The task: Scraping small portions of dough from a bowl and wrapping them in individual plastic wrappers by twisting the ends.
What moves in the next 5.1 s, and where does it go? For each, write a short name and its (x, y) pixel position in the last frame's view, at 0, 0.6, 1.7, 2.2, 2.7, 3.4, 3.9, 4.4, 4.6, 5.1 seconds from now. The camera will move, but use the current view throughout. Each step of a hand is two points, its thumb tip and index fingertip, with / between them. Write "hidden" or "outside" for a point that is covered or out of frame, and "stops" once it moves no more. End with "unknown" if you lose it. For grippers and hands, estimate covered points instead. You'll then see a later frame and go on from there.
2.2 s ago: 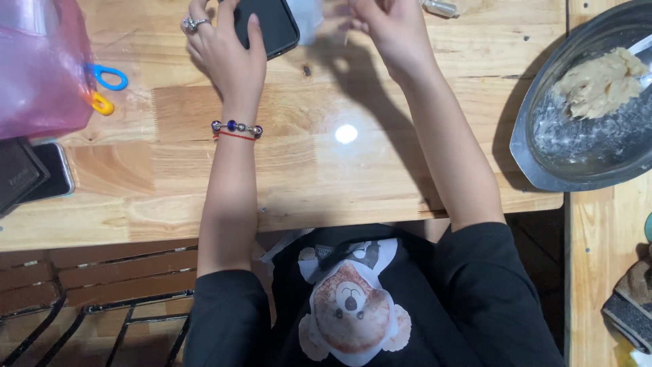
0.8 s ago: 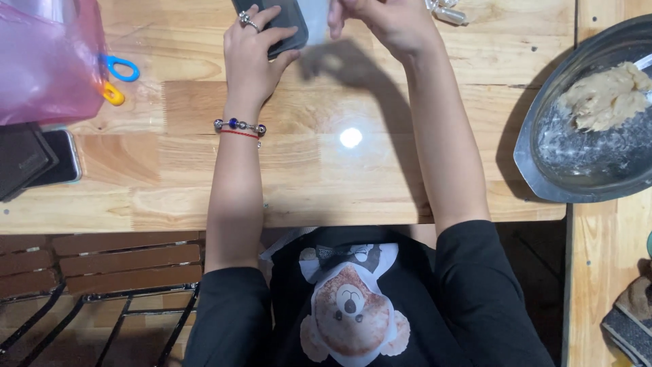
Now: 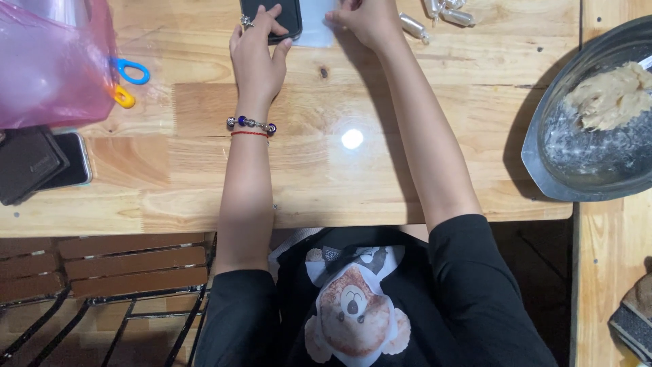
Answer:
yellow-handled knife: (646, 62) (646, 62) hidden hidden outside outside (635, 140) (639, 130) (632, 138) outside
clear plastic wrapper: (318, 22) (382, 121) stops
black smartphone: (272, 12) outside stops
wooden toothpick: hidden hidden (378, 117) hidden hidden hidden hidden (540, 204) (558, 193) (554, 190)
left hand: (285, 42)/(282, 36) (403, 112)/(397, 111) (388, 92)/(408, 85) (385, 98)/(407, 89) (388, 95)/(404, 89) (395, 94)/(406, 91) (393, 97)/(405, 93) (506, 193)/(525, 198) (526, 182)/(546, 192) (521, 170)/(540, 184)
right hand: (328, 14)/(346, 21) (417, 96)/(436, 49) unknown

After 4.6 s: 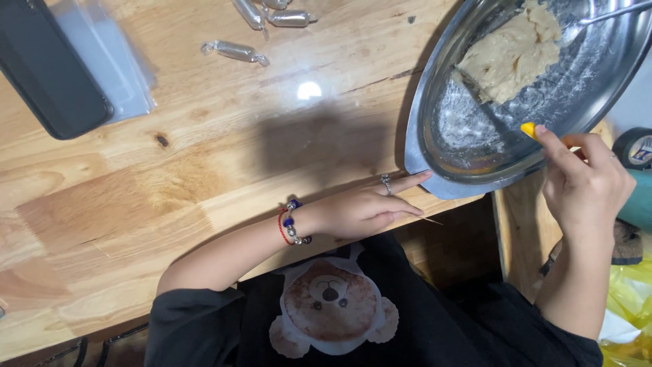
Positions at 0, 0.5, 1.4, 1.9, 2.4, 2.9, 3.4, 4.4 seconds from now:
yellow-handled knife: (517, 120) (555, 134) (525, 148) (518, 138) (517, 138) (513, 137) (511, 130) (530, 145)
wooden toothpick: (431, 220) (428, 215) (422, 207) (425, 206) (432, 204) stops
left hand: (397, 215)/(422, 216) (393, 199)/(419, 204) (392, 199)/(418, 205) (393, 198)/(419, 203) (394, 197)/(419, 201) (374, 197)/(419, 194) (379, 199)/(419, 196) (390, 194)/(417, 202)
right hand: (568, 143)/(537, 131) (595, 162)/(577, 141) (547, 168)/(541, 162) (546, 166)/(545, 151) (545, 168)/(549, 156) (542, 168)/(546, 152) (539, 164)/(536, 144) (570, 172)/(558, 154)

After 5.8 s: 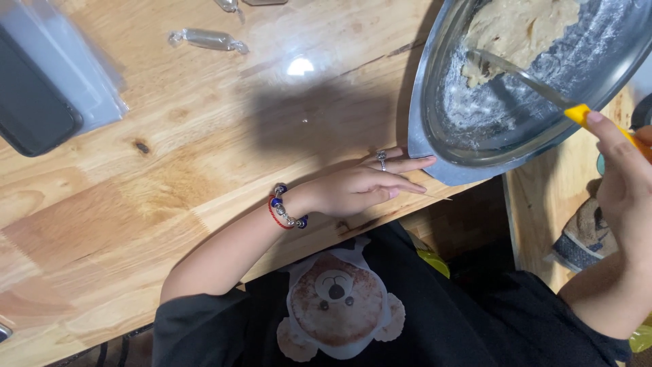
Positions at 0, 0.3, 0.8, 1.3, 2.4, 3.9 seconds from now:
yellow-handled knife: (562, 104) (537, 134) (556, 104) (565, 111) (540, 134) (544, 139)
small portion of dough: (473, 73) (468, 82) (470, 88) (470, 88) (467, 90) (466, 95)
right hand: (612, 147)/(589, 117) (579, 167)/(565, 147) (594, 144)/(585, 118) (605, 155)/(599, 123) (579, 168)/(572, 144) (585, 168)/(575, 152)

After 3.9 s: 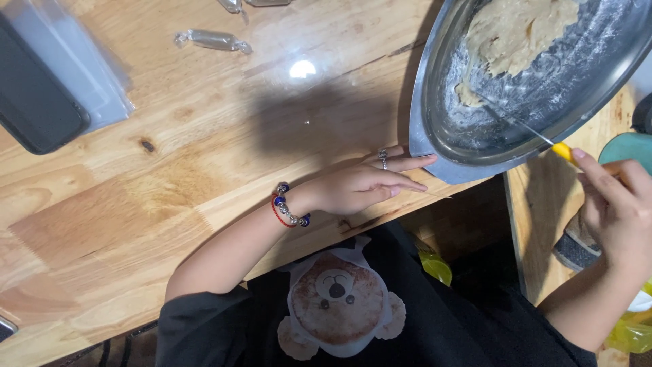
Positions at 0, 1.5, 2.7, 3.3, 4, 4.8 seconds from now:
yellow-handled knife: (545, 140) (545, 154) (535, 125) (541, 124) (532, 138) (545, 143)
small portion of dough: (468, 96) (453, 117) stops
right hand: (587, 169)/(576, 152) (583, 193)/(584, 171) (560, 152)/(563, 141) (569, 155)/(571, 138) (555, 174)/(562, 154) (572, 181)/(581, 164)

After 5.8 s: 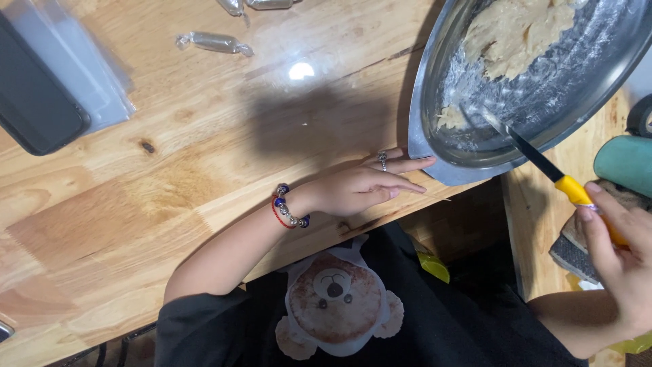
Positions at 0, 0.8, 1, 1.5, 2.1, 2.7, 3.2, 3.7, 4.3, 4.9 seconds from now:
yellow-handled knife: (550, 170) (528, 108) (521, 118) (531, 111) (550, 118) (527, 126) (532, 114) (524, 143) (525, 143) (533, 132)
right hand: (584, 210)/(591, 186) (550, 140)/(552, 121) (546, 148)/(541, 132) (552, 145)/(556, 126) (580, 156)/(579, 136) (555, 158)/(552, 139) (563, 144)/(561, 126) (558, 171)/(554, 152) (556, 173)/(553, 156) (563, 162)/(561, 143)

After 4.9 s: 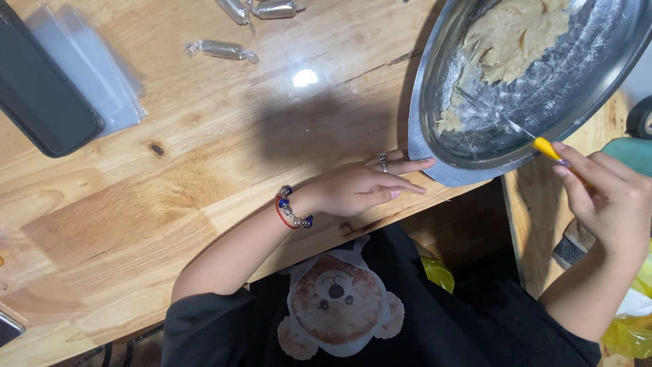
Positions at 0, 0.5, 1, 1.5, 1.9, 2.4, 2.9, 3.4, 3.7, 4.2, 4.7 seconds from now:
yellow-handled knife: (529, 135) (549, 156) (523, 132) (530, 128) (530, 132) (534, 143) (529, 142) (532, 142) (517, 144) (528, 150) (510, 177)
right hand: (559, 164)/(557, 145) (588, 189)/(587, 166) (551, 161)/(548, 144) (559, 154)/(557, 139) (559, 156)/(556, 141) (565, 165)/(563, 151) (558, 165)/(554, 153) (561, 171)/(562, 155) (547, 169)/(542, 155) (559, 173)/(558, 156) (551, 199)/(542, 187)

